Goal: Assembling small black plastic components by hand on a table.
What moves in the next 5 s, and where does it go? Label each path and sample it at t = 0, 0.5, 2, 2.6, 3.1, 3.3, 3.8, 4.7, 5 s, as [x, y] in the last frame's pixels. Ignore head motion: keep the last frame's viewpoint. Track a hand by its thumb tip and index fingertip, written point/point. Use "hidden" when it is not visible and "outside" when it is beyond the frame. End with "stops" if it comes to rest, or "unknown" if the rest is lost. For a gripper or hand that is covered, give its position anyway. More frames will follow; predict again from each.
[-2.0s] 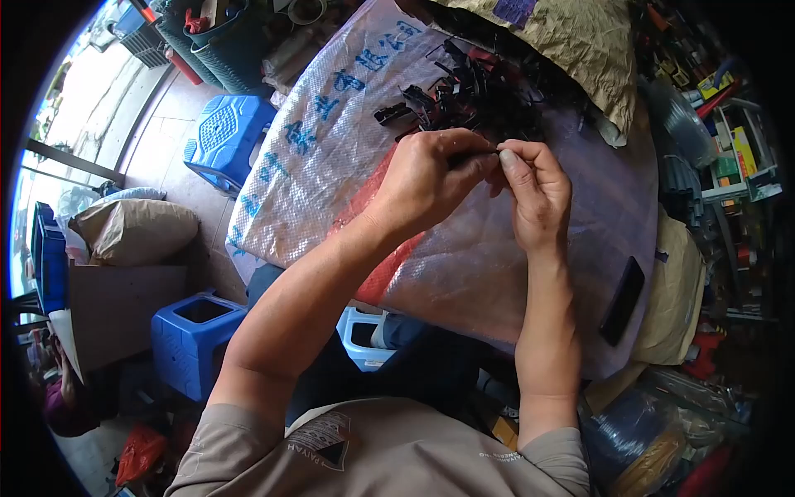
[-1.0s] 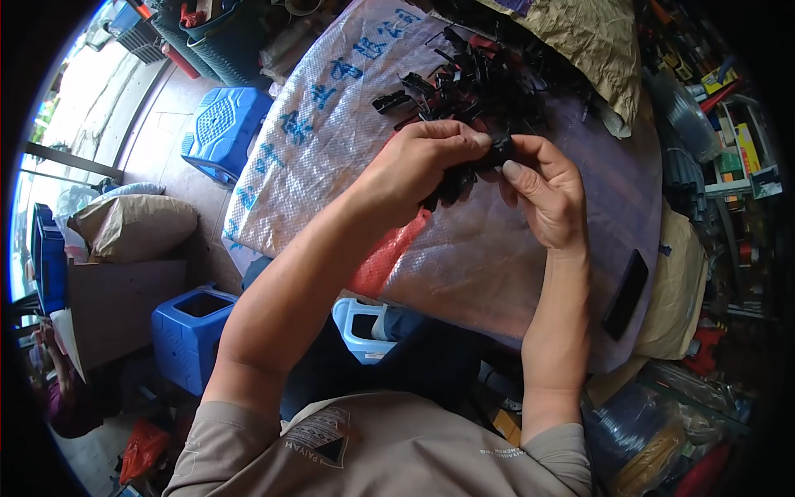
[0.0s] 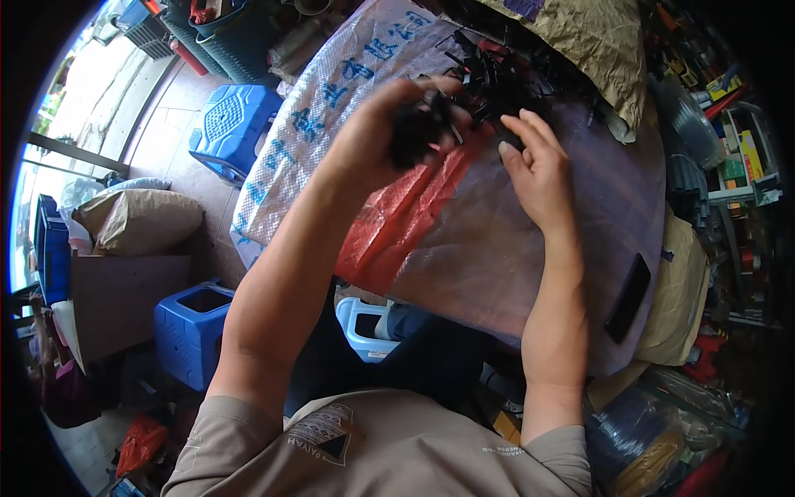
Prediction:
bunch of black plastic parts: [420, 128] [239, 102] hidden hidden hidden hidden hidden hidden hidden
small black plastic part: hidden [510, 157] [509, 162] [515, 140] [498, 144] [493, 150] [433, 115] hidden hidden
small black plastic part: hidden hidden hidden hidden hidden hidden [524, 142] [516, 163] [509, 153]
left hand: [421, 87]/[454, 87] [209, 74]/[223, 78] [505, 185]/[509, 146] [498, 131]/[503, 143] [505, 152]/[502, 146] [488, 156]/[492, 147] [427, 85]/[443, 98] [512, 182]/[517, 144] [502, 158]/[503, 147]
right hand: [508, 145]/[513, 122] [518, 155]/[517, 146] [519, 169]/[516, 176] [525, 152]/[526, 136] [522, 152]/[514, 142] [514, 158]/[506, 145] [514, 137]/[528, 119] [539, 139]/[521, 149] [529, 147]/[520, 141]

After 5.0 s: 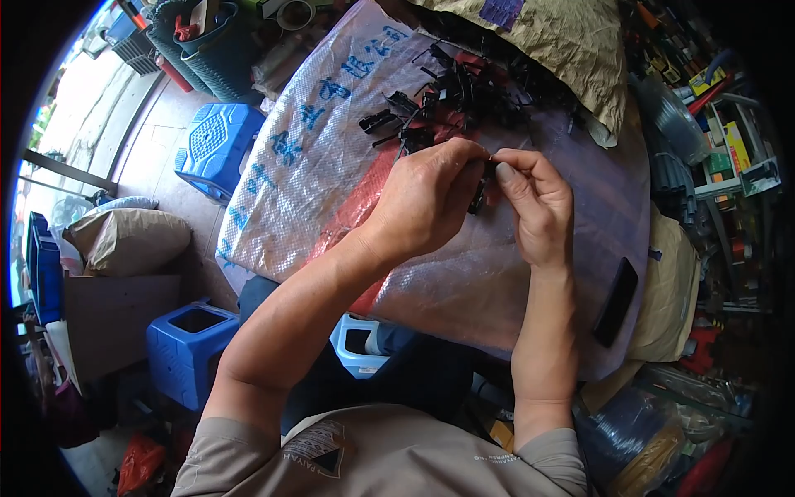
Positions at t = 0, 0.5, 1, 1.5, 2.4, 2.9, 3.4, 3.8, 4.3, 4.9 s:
small black plastic part: [487, 169] [475, 172] [477, 178] [401, 151] hidden hidden hidden hidden hidden hidden
small black plastic part: hidden hidden [499, 163] [486, 183] [483, 158] [479, 170] [486, 171] [480, 192] [455, 191] [400, 188]
left hand: [479, 175]/[480, 163] [479, 175]/[475, 168] [480, 194]/[479, 171] [407, 105]/[425, 120] [480, 168]/[476, 154] [479, 177]/[471, 175] [480, 165]/[473, 163] [481, 205]/[479, 178] [454, 209]/[457, 179] [450, 150]/[434, 155]
right hand: [507, 162]/[498, 156] [498, 172]/[489, 162] [495, 189]/[486, 189] [472, 198]/[486, 177] [500, 163]/[491, 147] [500, 175]/[490, 160] [499, 178]/[491, 161] [493, 197]/[488, 200] [467, 199]/[458, 195] [511, 161]/[499, 150]

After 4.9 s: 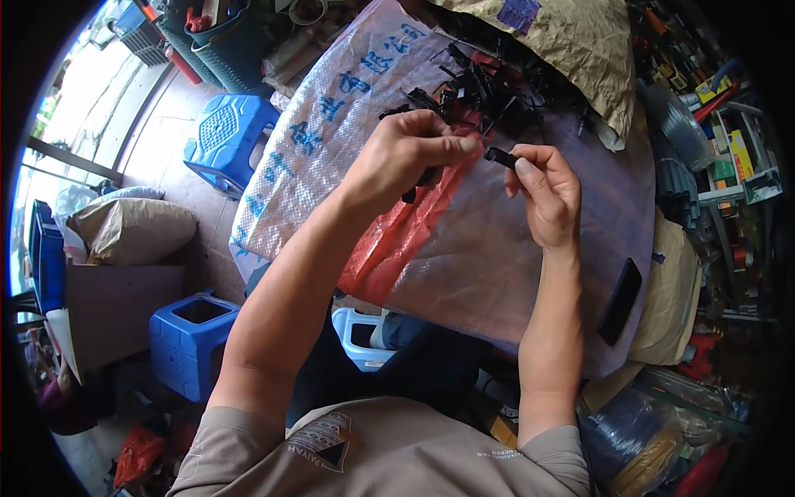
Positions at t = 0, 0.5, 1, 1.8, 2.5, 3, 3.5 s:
small black plastic part: [502, 158] [499, 157] [491, 165] [493, 182] [397, 131] hidden hidden
small black plastic part: hidden hidden hidden hidden [510, 130] [519, 166] [499, 167]
left hand: [470, 147]/[453, 151] [495, 156]/[488, 149] [491, 173]/[489, 175] [492, 196]/[491, 177] [392, 75]/[414, 88] [477, 149]/[462, 150] [499, 177]/[495, 157]
right hand: [526, 161]/[515, 149] [514, 161]/[504, 150] [506, 171]/[496, 160] [505, 191]/[498, 190] [508, 134]/[511, 115] [543, 146]/[528, 150] [529, 146]/[512, 148]

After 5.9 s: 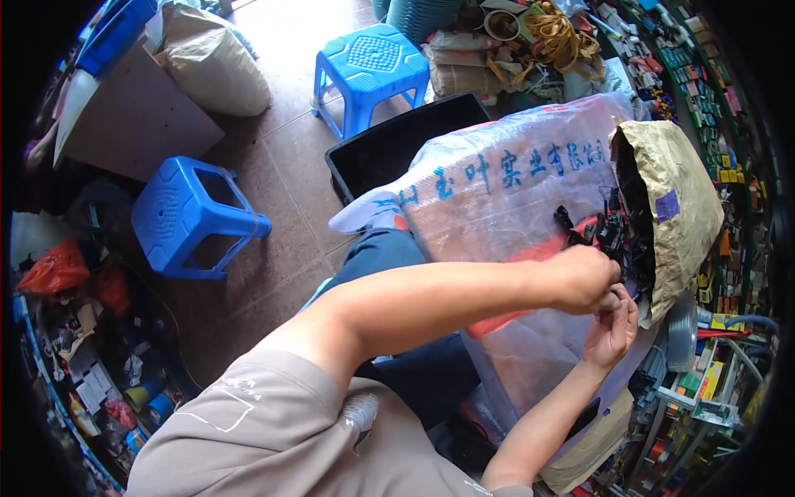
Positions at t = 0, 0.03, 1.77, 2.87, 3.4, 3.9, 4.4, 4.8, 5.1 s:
pile of black plastic parts: [602, 236] [602, 236] [602, 236] [596, 239] [582, 263] [583, 300] [603, 344] stops
small black plastic part: hidden hidden [601, 288] [568, 227] [580, 205] hidden hidden hidden hidden
left hand: [609, 302]/[599, 280] [611, 303]/[601, 285] [604, 284]/[600, 280] [568, 240]/[566, 222] [584, 212]/[582, 201] [600, 224]/[594, 226] [601, 266]/[602, 264] [607, 322]/[604, 290] [607, 311]/[613, 289]
right hand: [625, 305]/[621, 288] [625, 305]/[620, 287] [599, 295]/[598, 286] [588, 251]/[595, 239] [589, 227]/[594, 219] [592, 317]/[594, 304] [591, 316]/[600, 311] [614, 322]/[616, 310] [612, 320]/[610, 304]

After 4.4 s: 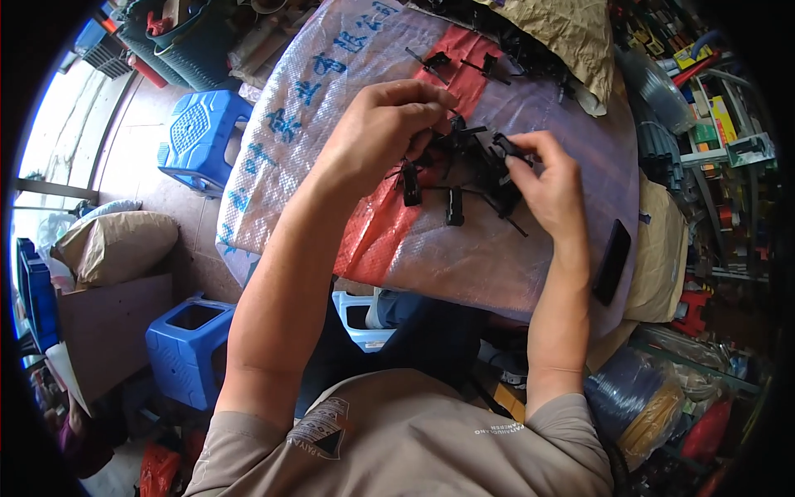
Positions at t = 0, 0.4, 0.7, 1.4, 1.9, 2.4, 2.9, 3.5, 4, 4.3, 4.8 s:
small black plastic part: [512, 150] [500, 140] [484, 136] [496, 144] [493, 146] [489, 151] [497, 158] [487, 168] [408, 130] hidden hidden
small black plastic part: hidden hidden hidden hidden hidden hidden hidden hidden [509, 162] [536, 164] [496, 153]
left hand: [439, 107]/[448, 102] [500, 157]/[477, 124] [496, 144]/[483, 114] [497, 164]/[496, 129] [493, 160]/[495, 143] [490, 163]/[482, 161] [495, 145]/[493, 150] [490, 188]/[493, 158] [424, 83]/[435, 90] [484, 146]/[477, 140] [491, 166]/[494, 150]
right hand: [509, 157]/[514, 144] [526, 145]/[517, 130] [517, 146]/[498, 132] [524, 146]/[515, 134] [513, 153]/[507, 139] [510, 156]/[498, 144] [505, 169]/[497, 160] [500, 181]/[494, 177] [488, 192]/[499, 174] [555, 166]/[549, 147] [512, 164]/[507, 148]

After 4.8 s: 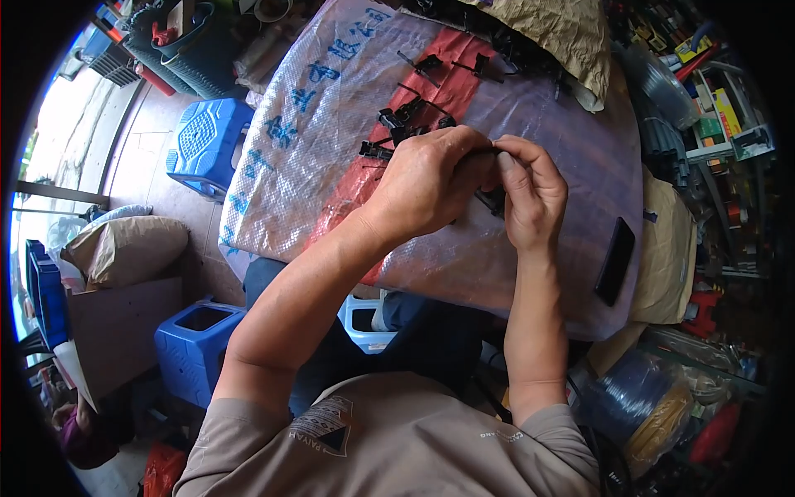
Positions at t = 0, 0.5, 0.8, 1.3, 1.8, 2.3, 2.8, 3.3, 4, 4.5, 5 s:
small black plastic part: [487, 150] [493, 151] [490, 161] [478, 164] [404, 143] hidden hidden hidden hidden hidden hidden
small black plastic part: hidden hidden hidden hidden hidden [502, 157] [479, 150] [475, 152] [491, 161] hidden hidden
small black plastic part: hidden hidden hidden hidden hidden hidden hidden hidden hidden [393, 124] [475, 111]
left hand: [481, 163]/[484, 148] [482, 140]/[481, 152] [474, 140]/[488, 157] [475, 184]/[481, 149] [416, 83]/[429, 100] [496, 174]/[492, 137] [485, 162]/[483, 150] [482, 158]/[476, 155] [484, 180]/[475, 162] [239, 78]/[239, 76] [383, 105]/[380, 80]
right hand: [504, 161]/[499, 145] [503, 162]/[495, 153] [498, 170]/[492, 166] [487, 179]/[484, 178] [483, 210]/[476, 193] [528, 142]/[520, 151] [497, 157]/[495, 141] [500, 161]/[491, 146] [502, 170]/[492, 162] [396, 136]/[396, 105] [492, 87]/[490, 103]

